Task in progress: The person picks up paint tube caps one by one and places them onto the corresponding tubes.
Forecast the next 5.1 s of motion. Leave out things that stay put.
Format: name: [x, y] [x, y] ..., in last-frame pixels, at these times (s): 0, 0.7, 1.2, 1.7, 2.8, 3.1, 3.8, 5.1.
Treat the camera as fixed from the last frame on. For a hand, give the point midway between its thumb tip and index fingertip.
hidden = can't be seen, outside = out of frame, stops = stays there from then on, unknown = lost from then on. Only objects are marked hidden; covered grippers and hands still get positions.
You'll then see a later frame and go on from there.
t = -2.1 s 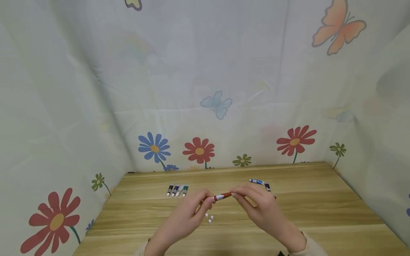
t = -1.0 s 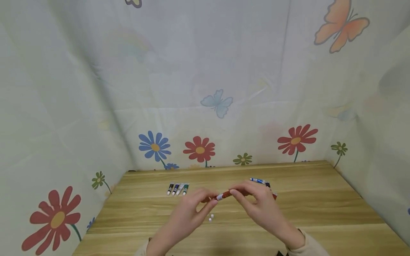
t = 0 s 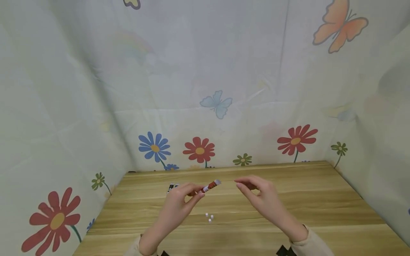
brown paint tube: [211, 186] [173, 174] [166, 173] [160, 178] [162, 188] stops
red paint tube: [272, 199] [272, 199] [272, 199] [272, 199] [272, 199] [270, 199] [271, 199] [266, 206]
left hand: [201, 191] [167, 180] [160, 178] [155, 182] [157, 191] [159, 190] [159, 190] [194, 198]
right hand: [231, 182] [254, 175] [263, 176] [268, 179] [270, 196] [269, 200] [266, 199] [263, 208]

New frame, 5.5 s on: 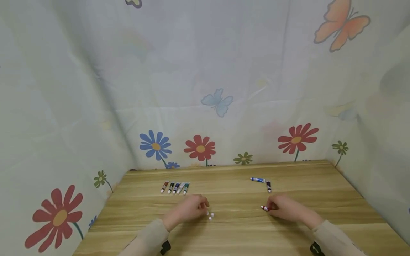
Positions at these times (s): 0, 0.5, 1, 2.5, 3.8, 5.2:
red paint tube: [267, 208] [266, 208] [265, 209] [244, 203] [236, 210] [233, 213]
small white tube cap: [208, 213] [208, 213] [208, 213] [218, 193] [224, 200] [228, 204]
left hand: [204, 207] [205, 211] [206, 211] [217, 193] [221, 198] [225, 201]
right hand: [262, 209] [262, 209] [260, 210] [239, 204] [230, 211] [227, 214]

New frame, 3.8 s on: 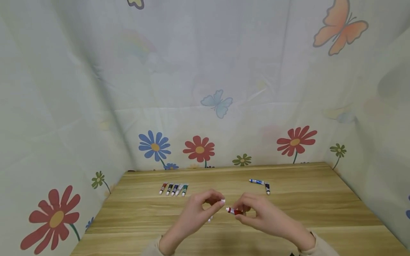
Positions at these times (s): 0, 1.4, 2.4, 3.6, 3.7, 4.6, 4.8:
red paint tube: [235, 211] [233, 215] [236, 210] [235, 213] [235, 214] [225, 202] [226, 203]
small white tube cap: [223, 201] [227, 205] [226, 208] [226, 212] [226, 212] [213, 200] [213, 201]
left hand: [221, 199] [224, 202] [225, 206] [226, 210] [225, 211] [212, 197] [213, 198]
right hand: [229, 213] [226, 215] [231, 211] [229, 213] [229, 213] [231, 203] [231, 205]

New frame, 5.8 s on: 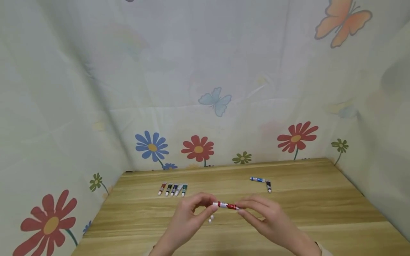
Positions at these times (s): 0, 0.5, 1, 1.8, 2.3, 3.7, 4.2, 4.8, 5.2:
small white tube cap: [215, 204] [216, 208] [214, 203] [217, 208] [214, 203] [218, 206] [218, 204] [219, 206] [224, 211]
left hand: [215, 202] [216, 206] [213, 202] [217, 207] [214, 201] [216, 203] [215, 201] [218, 203] [223, 208]
right hand: [232, 208] [234, 206] [231, 208] [234, 205] [231, 208] [231, 205] [228, 209] [231, 207] [235, 199]

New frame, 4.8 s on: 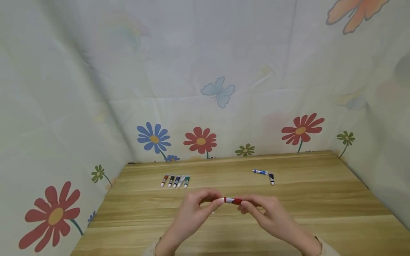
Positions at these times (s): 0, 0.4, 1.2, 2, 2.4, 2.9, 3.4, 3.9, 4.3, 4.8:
red paint tube: [233, 201] [236, 200] [225, 184] [224, 176] [214, 171] [199, 172] [195, 177] [195, 180] [194, 182] [195, 184]
small white tube cap: [222, 200] [227, 204] [217, 191] [218, 183] hidden hidden hidden hidden hidden hidden
left hand: [220, 197] [226, 202] [215, 188] [216, 180] [208, 176] [194, 175] [190, 178] [190, 181] stops
right hand: [234, 201] [238, 192] [226, 175] [223, 164] [229, 160] [242, 160] [255, 159] [260, 163] [265, 169] [266, 177]

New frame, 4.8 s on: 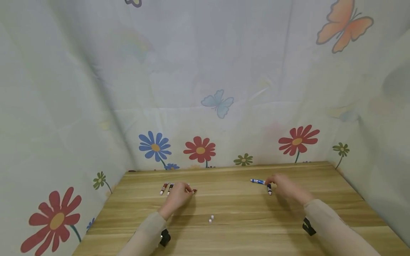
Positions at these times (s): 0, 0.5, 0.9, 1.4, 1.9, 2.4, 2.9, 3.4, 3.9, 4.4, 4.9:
dark purple paint tube: [269, 189] [270, 191] [272, 191] [272, 191] [272, 191] [274, 193] [276, 194] [277, 198] [272, 206] [262, 215] [257, 222]
left hand: [189, 191] [189, 194] [189, 193] [189, 194] [189, 195] [188, 195] [188, 194] [190, 193] [196, 198] [201, 205] [207, 211]
right hand: [263, 185] [265, 190] [265, 190] [265, 190] [266, 192] [267, 193] [271, 195] [272, 198] [268, 206] [258, 215] [253, 221]

